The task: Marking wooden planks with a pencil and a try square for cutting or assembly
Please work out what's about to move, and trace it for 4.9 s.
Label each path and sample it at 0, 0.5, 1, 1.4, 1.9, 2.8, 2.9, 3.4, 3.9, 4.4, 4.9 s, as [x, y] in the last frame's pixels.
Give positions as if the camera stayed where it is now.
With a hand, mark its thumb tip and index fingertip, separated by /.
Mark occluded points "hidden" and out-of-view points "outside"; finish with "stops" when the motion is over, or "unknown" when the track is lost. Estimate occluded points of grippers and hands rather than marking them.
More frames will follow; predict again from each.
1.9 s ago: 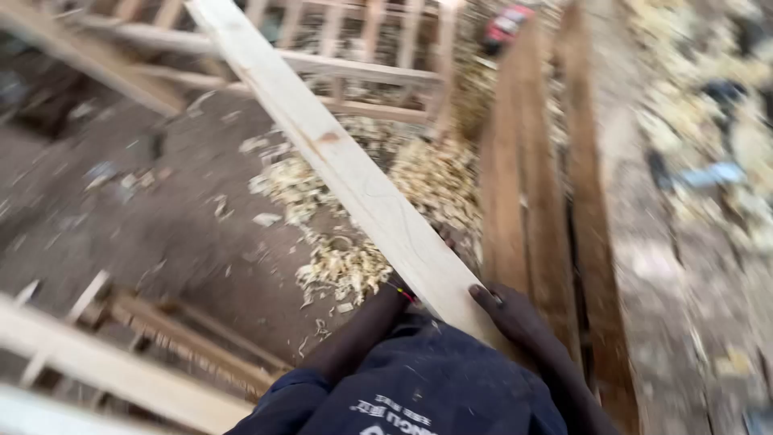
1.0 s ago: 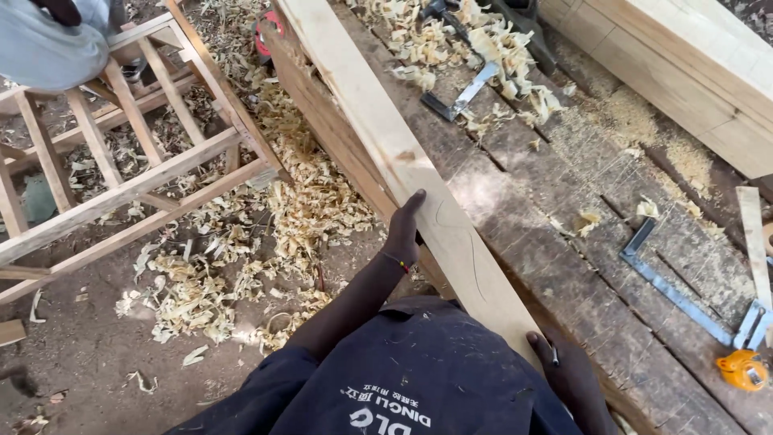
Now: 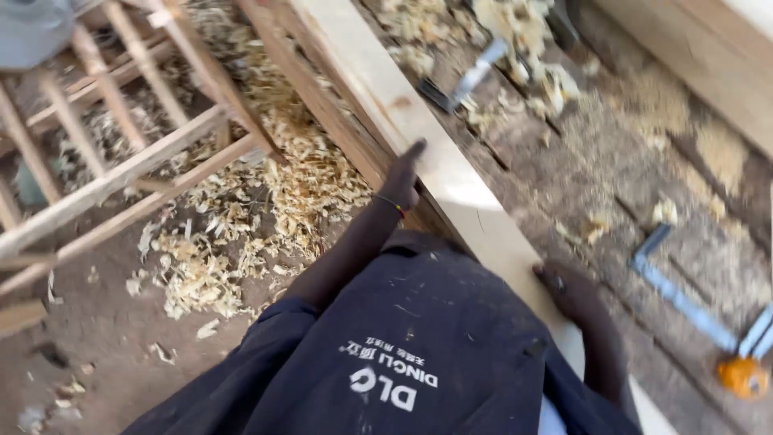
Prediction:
long pale wooden plank: [476, 215] [484, 175] [479, 169] [476, 159] [497, 162] [479, 168] [479, 166] [484, 165] [486, 180] stops
silver-white pencil: [559, 283] [565, 250] [522, 214] [518, 210] [525, 212] [535, 253] stops
small metal try square: [471, 80] [471, 80] [471, 80] [471, 80] [471, 80] [471, 80] [471, 80] [471, 80] [471, 80] [468, 76] [479, 51]
left hand: [438, 126]/[423, 141] [434, 120]/[417, 145] [435, 135]/[414, 161] [434, 137]/[414, 165] [474, 223]/[510, 180] [463, 218]/[511, 187] [464, 218]/[513, 185] [471, 214]/[520, 180] [471, 223]/[497, 170] [467, 102]/[467, 86] [472, 68]/[482, 54]
right hand: [544, 262]/[542, 262] [541, 233]/[548, 231] [485, 217]/[513, 191] [477, 208]/[514, 184] [490, 204]/[524, 185] [486, 252]/[539, 230] [490, 249]/[541, 227] [494, 249]/[544, 224] stops

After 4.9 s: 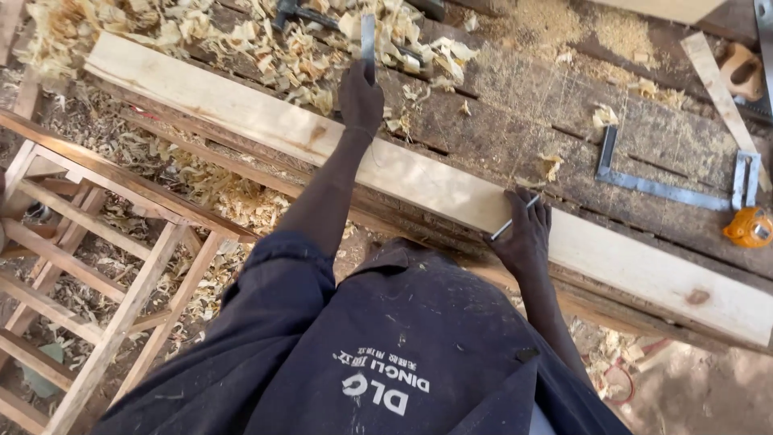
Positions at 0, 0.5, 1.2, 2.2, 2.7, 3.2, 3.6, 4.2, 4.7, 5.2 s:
long pale wooden plank: [418, 179] [418, 179] [418, 179] [418, 179] [448, 191] [440, 184] stops
silver-white pencil: [515, 217] [516, 218] [507, 208] [511, 207] [510, 203] [515, 183] [517, 179] stops
small metal try square: [367, 68] [349, 163] [350, 218] [346, 206] [359, 198] [360, 192] [365, 190] [355, 185] stops
left hand: [369, 86]/[371, 69] [353, 147]/[339, 139] [350, 201]/[346, 201] [359, 187]/[348, 183] [376, 176]/[366, 170] [378, 174]/[367, 169] [379, 170]/[367, 165] [374, 166]/[364, 161] [376, 167]/[366, 162] [375, 169]/[368, 166]
right hand: [479, 235]/[507, 192] [484, 242]/[505, 194] [479, 241]/[492, 188] [482, 242]/[495, 190] [490, 218]/[492, 177] [490, 197]/[491, 173] [495, 187]/[492, 172] stops

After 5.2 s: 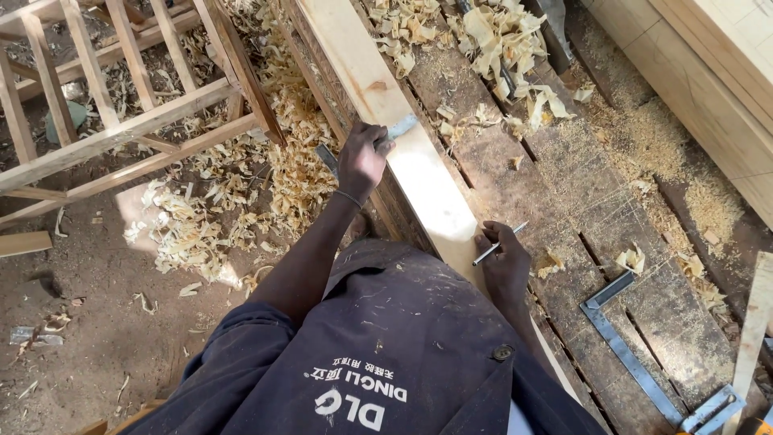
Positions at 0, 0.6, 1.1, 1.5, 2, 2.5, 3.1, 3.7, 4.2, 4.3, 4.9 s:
left hand: [392, 145]/[389, 139] [388, 147]/[386, 136] [389, 145]/[386, 136] [390, 144]/[386, 133] [391, 141]/[386, 132] [390, 138]/[384, 127] [382, 136]/[381, 121] [385, 136]/[382, 127] stops

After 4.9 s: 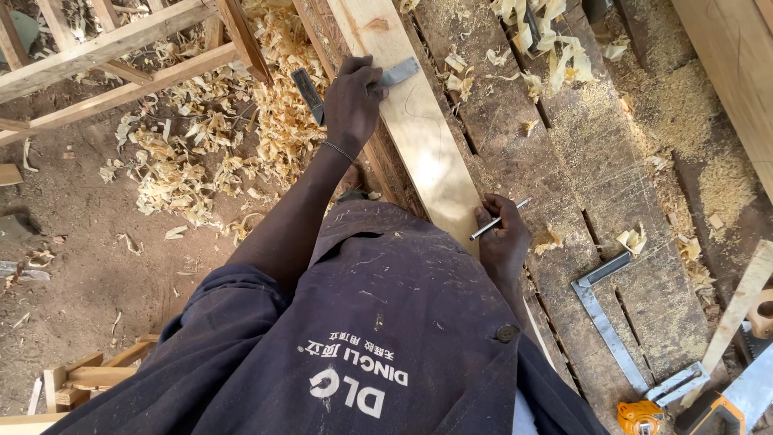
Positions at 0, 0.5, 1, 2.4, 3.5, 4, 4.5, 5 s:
silver-white pencil: [500, 219] [501, 218] [500, 219] [501, 218] [498, 171] [449, 57] [449, 53] [446, 61]
left hand: [381, 88]/[382, 82] [383, 91]/[381, 75] [383, 89]/[381, 73] [386, 92]/[384, 79] [369, 70]/[365, 63] [370, 82]/[377, 64] [377, 67]/[365, 62] [382, 73]/[383, 69]
right hand: [477, 209]/[487, 195] [479, 207]/[487, 194] [478, 207]/[487, 196] [479, 206]/[487, 196] [476, 162]/[478, 152] [436, 42]/[433, 35] [434, 44]/[434, 35] [432, 54]/[427, 42]

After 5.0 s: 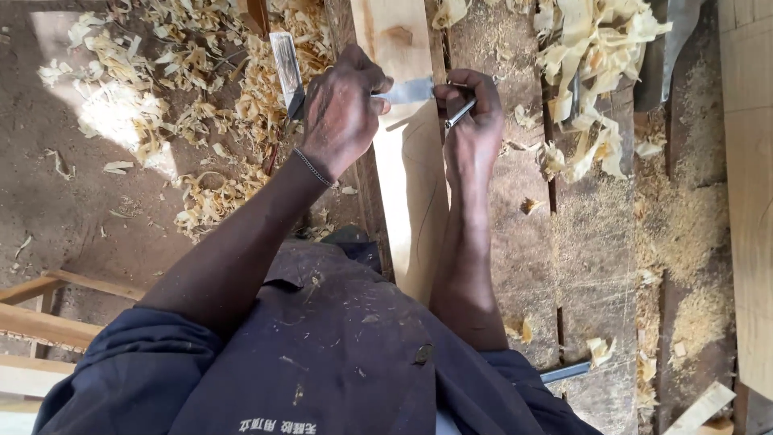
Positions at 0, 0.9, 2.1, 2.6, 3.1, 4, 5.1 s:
silver-white pencil: [467, 108] [514, 94] [478, 98] stops
right hand: [453, 93]/[452, 77] [517, 82]/[502, 45] [443, 102]/[441, 95] [451, 99]/[449, 96] stops

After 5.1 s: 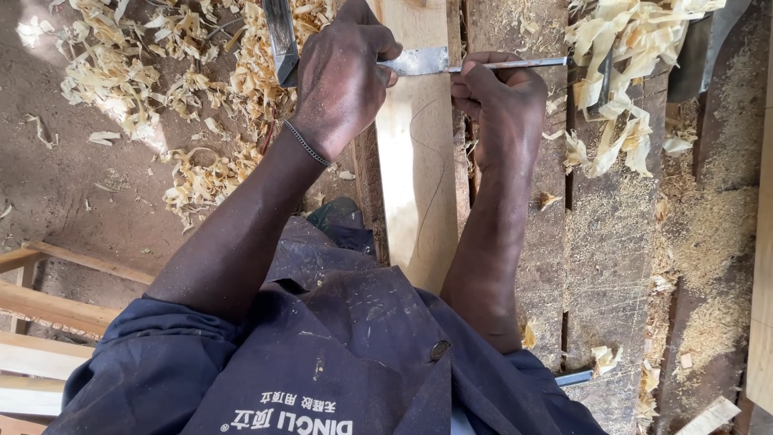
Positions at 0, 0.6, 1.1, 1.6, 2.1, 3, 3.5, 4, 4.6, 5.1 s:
silver-white pencil: [506, 65] [499, 68] [498, 68] [498, 67] [525, 64] [533, 58] [518, 61] [517, 62] [468, 86] [469, 84]
small metal try square: [349, 69] [350, 70] [349, 71] [349, 71] [349, 71] [333, 75] [336, 78] stops
left hand: [393, 74]/[393, 53] [395, 72]/[392, 64] [399, 75]/[394, 59] [400, 73]/[395, 53] [403, 73]/[395, 53] [380, 79]/[376, 55] [379, 88]/[378, 64] [380, 87]/[379, 61] [384, 85]/[386, 58] [356, 94]/[355, 107]
right hand: [470, 66]/[464, 64] [456, 72]/[455, 66] [457, 72]/[455, 66] [456, 75]/[452, 69] [482, 68]/[480, 66] [494, 54]/[492, 50] [479, 57]/[476, 52] [482, 58]/[474, 44] [435, 68]/[450, 62] [435, 65]/[452, 61]

